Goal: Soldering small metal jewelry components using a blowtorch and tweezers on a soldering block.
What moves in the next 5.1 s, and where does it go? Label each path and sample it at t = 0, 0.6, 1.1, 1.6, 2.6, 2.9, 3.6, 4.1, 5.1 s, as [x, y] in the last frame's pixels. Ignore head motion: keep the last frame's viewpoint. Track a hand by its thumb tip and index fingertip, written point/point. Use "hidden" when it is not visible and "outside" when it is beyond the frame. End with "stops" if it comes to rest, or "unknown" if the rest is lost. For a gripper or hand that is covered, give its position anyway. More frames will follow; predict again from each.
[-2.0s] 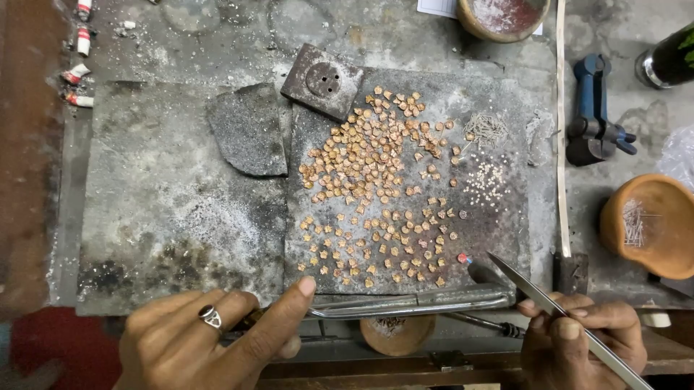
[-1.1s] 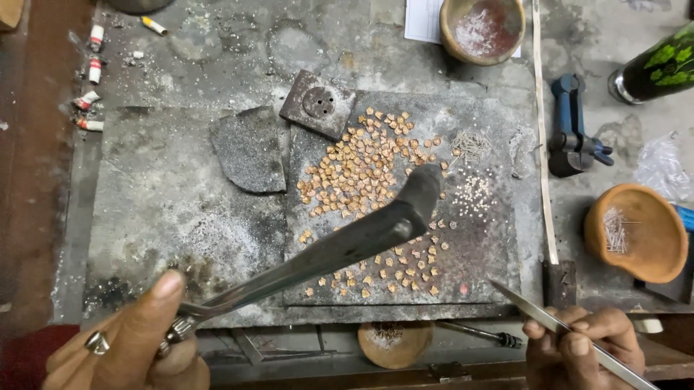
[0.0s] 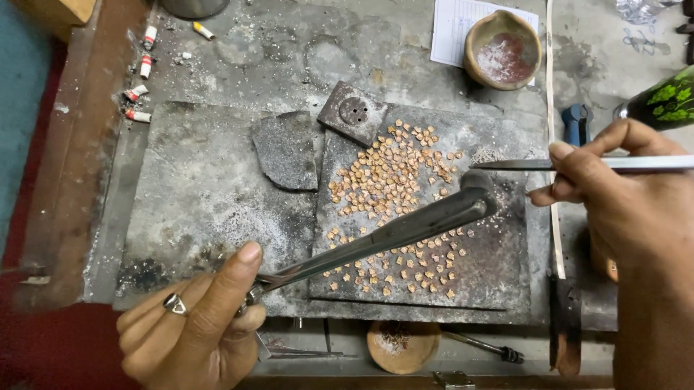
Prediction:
metal blowtorch: [369, 245] [377, 247] [403, 272] [422, 283] [460, 282] [460, 279] [461, 277] [460, 277] [388, 323]
steel tweezers: [591, 165] [602, 189] [597, 330] [613, 317] [591, 321] [591, 322] [589, 321] [590, 319] [541, 353]
left hand: [252, 294]/[249, 252] [270, 304]/[264, 251] [293, 312]/[295, 266] [318, 310]/[321, 271] [369, 308]/[375, 270] [376, 304]/[381, 268] [378, 309]/[382, 266] [380, 305]/[383, 268] [284, 330]/[292, 299]
right hand: [552, 144]/[575, 163] [562, 181]/[582, 183] [567, 333]/[588, 319] [576, 317]/[570, 293] [574, 306]/[590, 311] [571, 305]/[585, 308] [570, 304]/[584, 305] [571, 304]/[584, 305] [532, 353]/[547, 352]

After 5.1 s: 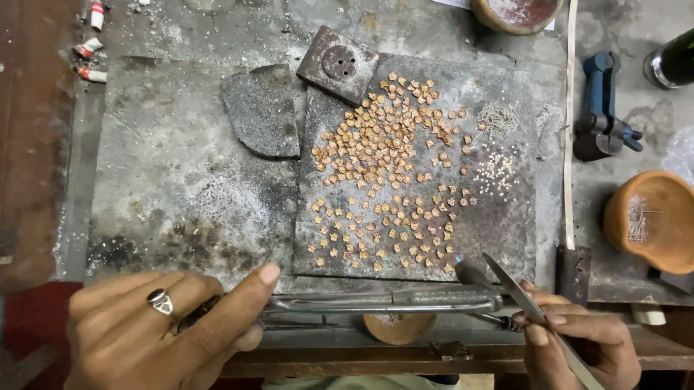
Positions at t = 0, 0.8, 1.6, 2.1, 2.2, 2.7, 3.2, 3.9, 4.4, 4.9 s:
metal blowtorch: [380, 302] [387, 303] [391, 299] [391, 295] [393, 294] [393, 290] [392, 288] [300, 217] [332, 228] [344, 229]
steel tweezers: [548, 328] [543, 328] [546, 321] [544, 319] [544, 319] [544, 319] [544, 319] [581, 336] [615, 93] [621, 39]
left hand: [262, 311]/[269, 278] [274, 316]/[280, 280] [283, 311]/[289, 278] [286, 306]/[292, 275] [286, 308]/[292, 274] [284, 311]/[295, 273] [278, 308]/[283, 271] [136, 267]/[137, 229] [192, 300]/[178, 238] [208, 298]/[200, 236]
right hand: [538, 329]/[555, 328] [532, 330]/[553, 331] [537, 318]/[552, 315] [532, 317]/[547, 314] [533, 315]/[548, 314] [531, 314]/[548, 316] [532, 314]/[546, 313] [560, 356]/[567, 328] [576, 80]/[584, 92] [544, 63]/[573, 58]

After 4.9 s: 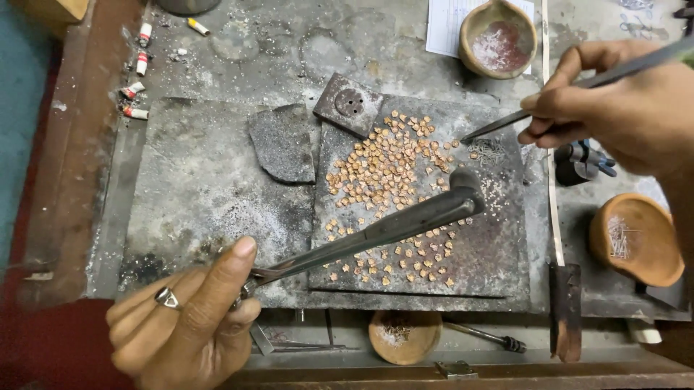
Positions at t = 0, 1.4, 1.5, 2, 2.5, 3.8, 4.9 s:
metal blowtorch: [360, 241] [397, 258] [399, 259] [408, 280] [400, 279] [401, 283] [370, 277]
steel tweezers: [580, 87] [596, 279] [594, 299] [603, 257] [602, 298] [569, 317] [561, 337]
thin silver pin: hidden hidden hidden [486, 255] [489, 262] [469, 252] hidden
left hand: [249, 297]/[242, 246] [295, 299]/[299, 251] [294, 301]/[299, 252] [312, 294]/[327, 265] [303, 301]/[313, 264] [308, 309]/[318, 266] [256, 287]/[262, 264]
right hand: [520, 104]/[543, 101] [557, 264]/[571, 253] [551, 288]/[561, 273] [593, 247]/[596, 258] [585, 290]/[599, 296] [542, 294]/[555, 306] [540, 323]/[556, 330]

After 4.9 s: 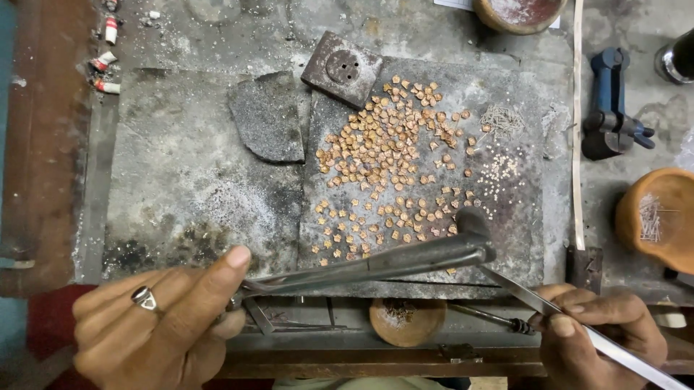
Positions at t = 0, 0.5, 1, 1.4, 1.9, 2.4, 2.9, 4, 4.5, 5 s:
metal blowtorch: [363, 270] [365, 286] [372, 293] [378, 293] [383, 293] [385, 290] [385, 289] stops
steel tweezers: [580, 330] [574, 342] [565, 326] [563, 328] [561, 324] [557, 325] [557, 323] [565, 319] stops
left hand: [235, 281]/[238, 257] [237, 302]/[244, 265] [253, 305]/[263, 273] [257, 309]/[270, 271] [270, 307]/[281, 274] [274, 307]/[286, 272] [271, 306]/[287, 270] [273, 302]/[281, 271] [281, 302]/[289, 269] [279, 301]/[290, 268]
right hand: [557, 314]/[574, 322] [540, 321]/[553, 327] [547, 309]/[568, 322] [548, 314]/[563, 324] [546, 311]/[562, 321] [542, 309]/[561, 323] [540, 304]/[561, 323] [556, 305]/[567, 314] [549, 299]/[562, 308] [550, 299]/[559, 304]

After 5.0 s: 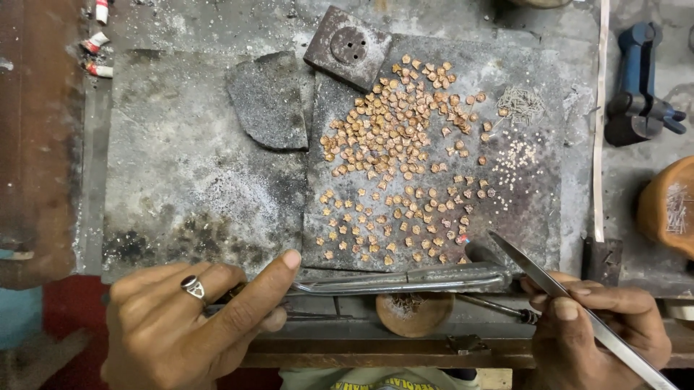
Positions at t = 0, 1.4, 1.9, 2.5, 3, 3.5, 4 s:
metal blowtorch: [398, 282] [332, 221] [355, 223] [358, 221] [353, 215] [372, 227] [390, 228]
steel tweezers: [580, 311] [648, 234] [649, 115] [650, 92] [631, 42] [649, 151] [675, 205]
small copper flower piece: hidden hidden hidden hidden hidden [504, 141] [524, 183]
left hand: [281, 297]/[292, 263] [208, 276]/[195, 225] [224, 267]/[212, 230] [232, 277]/[222, 227] [224, 287]/[210, 226] [250, 286]/[246, 225] [270, 285]/[265, 227]
right hand: [567, 295]/[576, 300] [626, 230]/[662, 217] [629, 95]/[646, 109] [621, 81]/[650, 88] [566, 47]/[598, 54] [635, 146]/[654, 143] [685, 197]/[686, 199]

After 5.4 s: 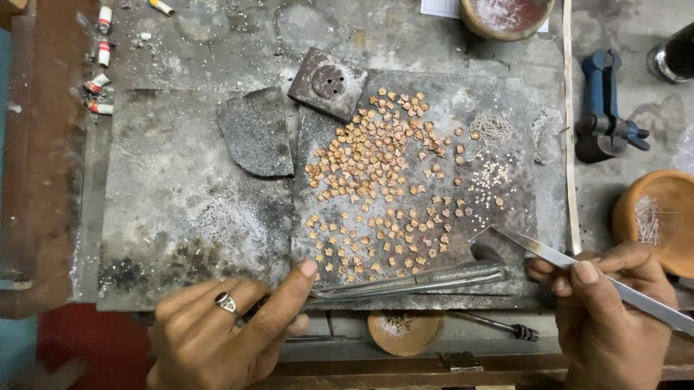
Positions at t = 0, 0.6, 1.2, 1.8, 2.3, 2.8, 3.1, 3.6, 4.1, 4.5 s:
metal blowtorch: [403, 284] [406, 282] [360, 264] [340, 259] [375, 287] [378, 287] stops
steel tweezers: [599, 280] [597, 277] [597, 292] [581, 294] [575, 320] [562, 326] [549, 322] stops
left hand: [304, 319]/[311, 270] [310, 314]/[314, 267] [240, 317]/[233, 260] [212, 311]/[200, 261] [261, 314]/[267, 273] [266, 318]/[277, 273] [274, 313]/[279, 272] [278, 302]/[281, 274] [277, 306]/[281, 270] [280, 311]/[282, 272]
right hand: [582, 262]/[597, 274] [582, 262]/[597, 270] [582, 279]/[594, 288] [557, 278]/[574, 287] [565, 311]/[560, 328] [552, 321]/[544, 330] [547, 326]/[541, 334] [546, 321]/[571, 327] stops

